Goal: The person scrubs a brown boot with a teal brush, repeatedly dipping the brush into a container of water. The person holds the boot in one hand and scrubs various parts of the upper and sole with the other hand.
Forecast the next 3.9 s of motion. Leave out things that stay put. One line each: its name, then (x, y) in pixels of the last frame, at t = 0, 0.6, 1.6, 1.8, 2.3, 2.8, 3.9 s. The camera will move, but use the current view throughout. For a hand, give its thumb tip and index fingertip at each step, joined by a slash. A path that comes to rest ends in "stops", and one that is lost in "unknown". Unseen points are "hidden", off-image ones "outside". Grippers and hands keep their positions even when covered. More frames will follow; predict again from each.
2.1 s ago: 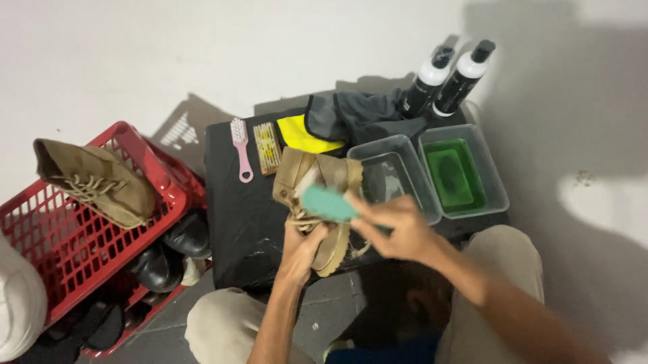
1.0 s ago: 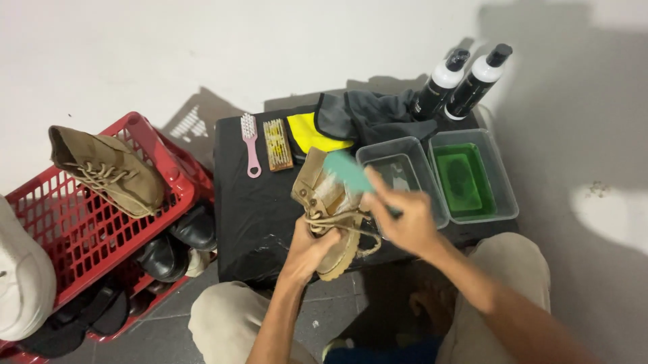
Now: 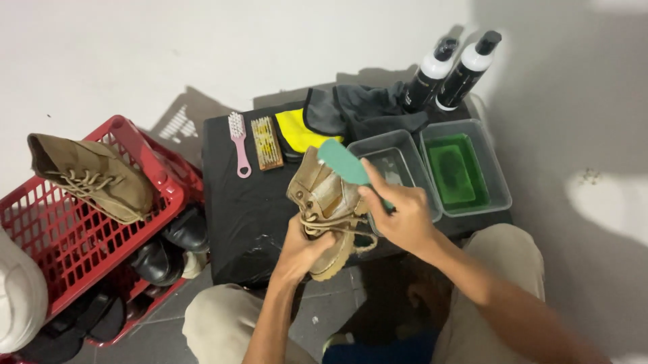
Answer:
tan lace-up boot: (327, 209) (316, 202) (335, 208) (347, 211) (354, 207) (348, 201) (339, 195)
teal scrub brush: (352, 170) (359, 163) (359, 159) (371, 169) (388, 176) (391, 201) (362, 183)
left hand: (342, 234)/(342, 204) (327, 224)/(318, 198) (343, 240)/(318, 185) (340, 229)/(315, 184) (335, 218)/(322, 178) (316, 211)/(324, 176) (318, 212)/(306, 180)
right hand: (367, 191)/(363, 164) (375, 184)/(371, 159) (386, 180)/(376, 163) (393, 186)/(380, 173) (409, 186)/(393, 169) (414, 208)/(394, 190) (380, 203)/(367, 186)

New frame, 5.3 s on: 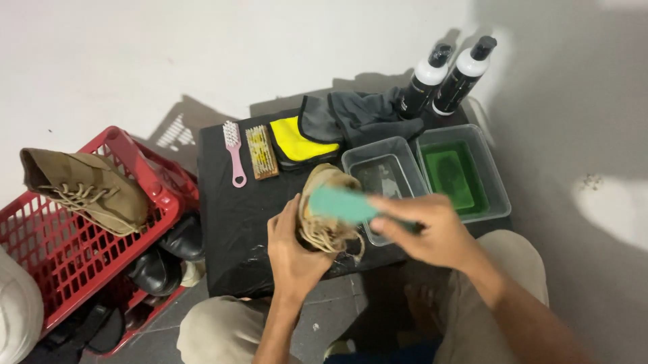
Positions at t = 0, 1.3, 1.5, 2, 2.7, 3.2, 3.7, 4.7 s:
tan lace-up boot: (329, 212) (289, 226) (293, 226) (282, 220) (278, 225) (280, 222) (258, 219) (271, 208)
teal scrub brush: (352, 207) (334, 241) (333, 233) (324, 264) (322, 224) (315, 265) (319, 269) (343, 226)
left hand: (337, 239)/(298, 197) (273, 235)/(298, 208) (272, 243)/(294, 214) (284, 219)/(298, 196) (269, 232)/(272, 184) (283, 221)/(282, 210) (276, 230)/(264, 199) (241, 212)/(280, 176)
right hand: (380, 223)/(365, 202) (357, 243)/(359, 262) (348, 230)/(364, 252) (339, 258)/(361, 273) (335, 220)/(365, 247) (326, 255)/(367, 263) (331, 257)/(371, 268) (365, 233)/(401, 252)

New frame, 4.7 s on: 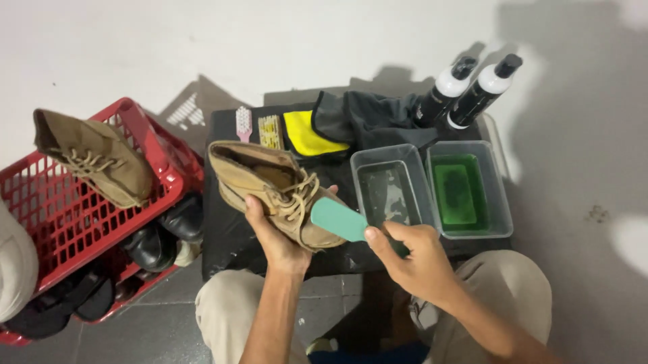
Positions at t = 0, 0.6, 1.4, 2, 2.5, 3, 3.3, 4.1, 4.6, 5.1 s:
tan lace-up boot: (280, 197) (290, 193) (295, 188) (290, 193) (284, 196) (285, 193) (288, 192) (279, 204) (274, 206) (289, 205)
teal scrub brush: (349, 224) (359, 229) (386, 231) (363, 221) (365, 232) (366, 241) (340, 262) (389, 197) (403, 163) (379, 188)
left hand: (251, 198)/(292, 167) (264, 196)/(289, 163) (262, 185)/(300, 156) (259, 192)/(291, 165) (257, 195)/(277, 168) (257, 187)/(272, 179) (262, 188)/(270, 184) (235, 193)/(276, 173) (224, 198)/(266, 175) (243, 194)/(273, 175)
right hand: (371, 234)/(403, 257) (381, 237)/(414, 258) (410, 238)/(423, 259) (385, 231)/(387, 249) (384, 241)/(401, 264) (386, 235)/(422, 264) (358, 257)/(395, 277) (404, 206)/(422, 241) (424, 174)/(429, 213) (387, 202)/(388, 221)

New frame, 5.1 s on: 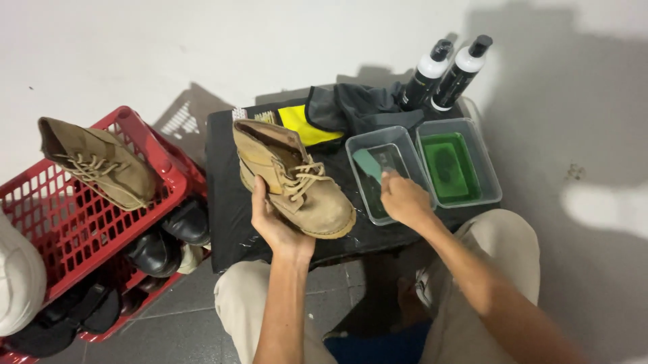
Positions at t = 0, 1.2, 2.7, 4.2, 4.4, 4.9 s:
tan lace-up boot: (294, 182) (328, 179) (333, 165) (328, 161) (324, 162) (321, 161)
teal scrub brush: (374, 169) (373, 171) (371, 206) (385, 201) (375, 227) (375, 189)
left hand: (251, 172)/(275, 158) (294, 175)/(314, 157) (299, 161)/(322, 166) (290, 155)/(320, 151) (290, 157)/(322, 153) (286, 155)/(318, 147)
right hand: (383, 180)/(385, 200) (381, 209)/(386, 207) (392, 205)/(380, 196) (400, 198)/(398, 211) (382, 219)/(376, 222) (389, 186)/(380, 196)

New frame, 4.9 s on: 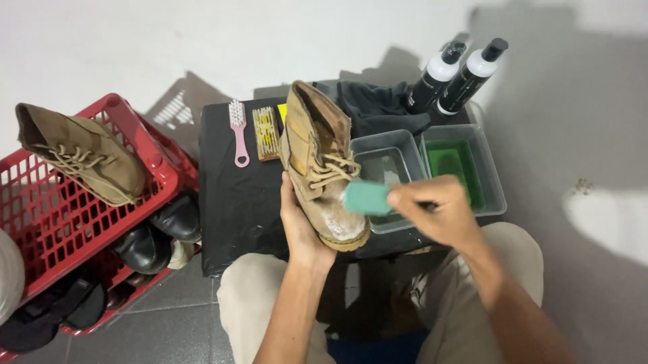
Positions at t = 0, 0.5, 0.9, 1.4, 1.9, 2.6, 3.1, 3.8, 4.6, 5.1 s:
tan lace-up boot: (322, 167) (316, 164) (318, 158) (305, 160) (306, 157) (307, 159) (301, 162) (287, 161) (336, 167) (337, 159)
teal scrub brush: (378, 199) (381, 211) (376, 209) (337, 203) (339, 181) (349, 200) (359, 197) (363, 158) (352, 157) (373, 135)
left hand: (286, 160)/(320, 151) (277, 164)/(311, 152) (279, 166)/(308, 155) (264, 170)/(293, 159) (263, 179)/(289, 159) (259, 168)/(294, 158) (271, 175)/(303, 159) (248, 182)/(272, 168) (302, 174)/(293, 143) (320, 172)/(289, 146)
right hand: (393, 197)/(383, 207) (398, 207)/(388, 209) (398, 201)/(385, 195) (358, 196)/(349, 197) (362, 181)/(355, 175) (364, 201)/(351, 197) (370, 182)/(357, 184) (384, 146)/(372, 151) (364, 156)/(377, 173) (390, 128)/(405, 153)

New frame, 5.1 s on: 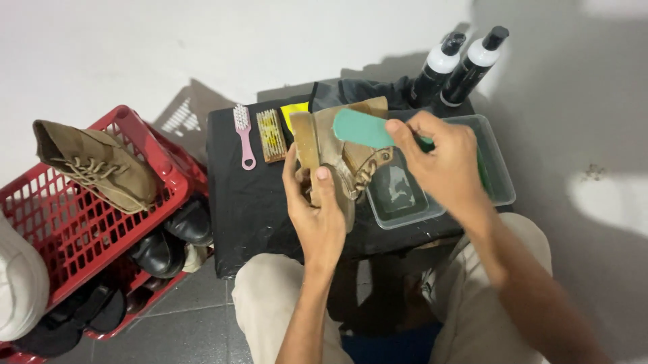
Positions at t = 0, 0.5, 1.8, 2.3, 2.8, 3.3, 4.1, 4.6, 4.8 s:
tan lace-up boot: (339, 157) (314, 157) (310, 150) (333, 162) (327, 155) (341, 220) (352, 219) (331, 220) (330, 221)
teal scrub brush: (374, 131) (362, 150) (354, 161) (382, 127) (410, 114) (386, 190) (405, 148) (374, 189) (372, 175)
left hand: (323, 170)/(292, 147) (342, 170)/(311, 159) (338, 179)/(298, 156) (350, 191)/(293, 157) (353, 192)/(304, 150) (318, 234)/(336, 230) (302, 233)/(398, 199) (304, 223)/(376, 181) (312, 219)/(374, 181)
right hand: (390, 123)/(406, 148) (376, 174)/(379, 180) (372, 170)/(390, 205) (400, 140)/(407, 183) (429, 116)/(426, 153) (393, 185)/(400, 195) (425, 141)/(431, 182) (388, 179)/(387, 201) (386, 173)/(380, 198)

